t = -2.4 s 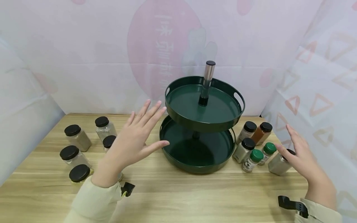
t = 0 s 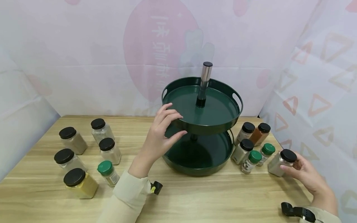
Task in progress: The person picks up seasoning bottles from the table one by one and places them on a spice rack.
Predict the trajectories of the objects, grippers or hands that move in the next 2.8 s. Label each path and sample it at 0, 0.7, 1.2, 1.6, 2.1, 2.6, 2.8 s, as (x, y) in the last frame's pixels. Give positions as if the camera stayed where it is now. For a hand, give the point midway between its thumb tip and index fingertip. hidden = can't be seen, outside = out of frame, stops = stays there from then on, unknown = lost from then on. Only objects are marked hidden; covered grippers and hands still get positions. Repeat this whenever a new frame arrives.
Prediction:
large black-lidded jar of gray powder: (281, 163) (289, 158) (293, 148) (291, 142) (278, 126) (271, 105) (266, 95)
right hand: (275, 159) (283, 153) (286, 144) (285, 137) (272, 121) (265, 102) (260, 92)

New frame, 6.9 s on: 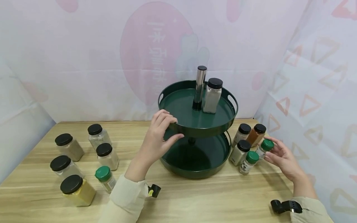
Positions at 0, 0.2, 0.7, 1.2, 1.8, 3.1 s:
green-capped bottle with blue-white label: (264, 149) (265, 147) (270, 141) (273, 131) (263, 109) (230, 97)
right hand: (260, 144) (262, 142) (269, 134) (271, 125) (263, 102) (228, 89)

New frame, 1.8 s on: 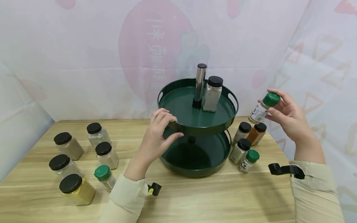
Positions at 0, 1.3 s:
green-capped bottle with blue-white label: (264, 108) (230, 95)
right hand: (264, 100) (229, 87)

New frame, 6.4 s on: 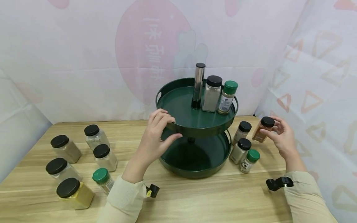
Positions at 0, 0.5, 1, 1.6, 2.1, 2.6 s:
black-lidded jar of red spice: (263, 129) (268, 125) (271, 120) (270, 114) (262, 104) (246, 94)
right hand: (260, 123) (265, 118) (269, 114) (268, 107) (262, 96) (246, 85)

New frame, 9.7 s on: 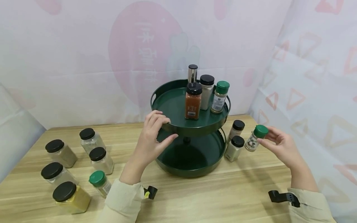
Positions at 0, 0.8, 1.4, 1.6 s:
green-capped bottle with illustrated label: (256, 138) (254, 100) (233, 92) (227, 95)
right hand: (252, 135) (252, 97) (231, 88) (224, 91)

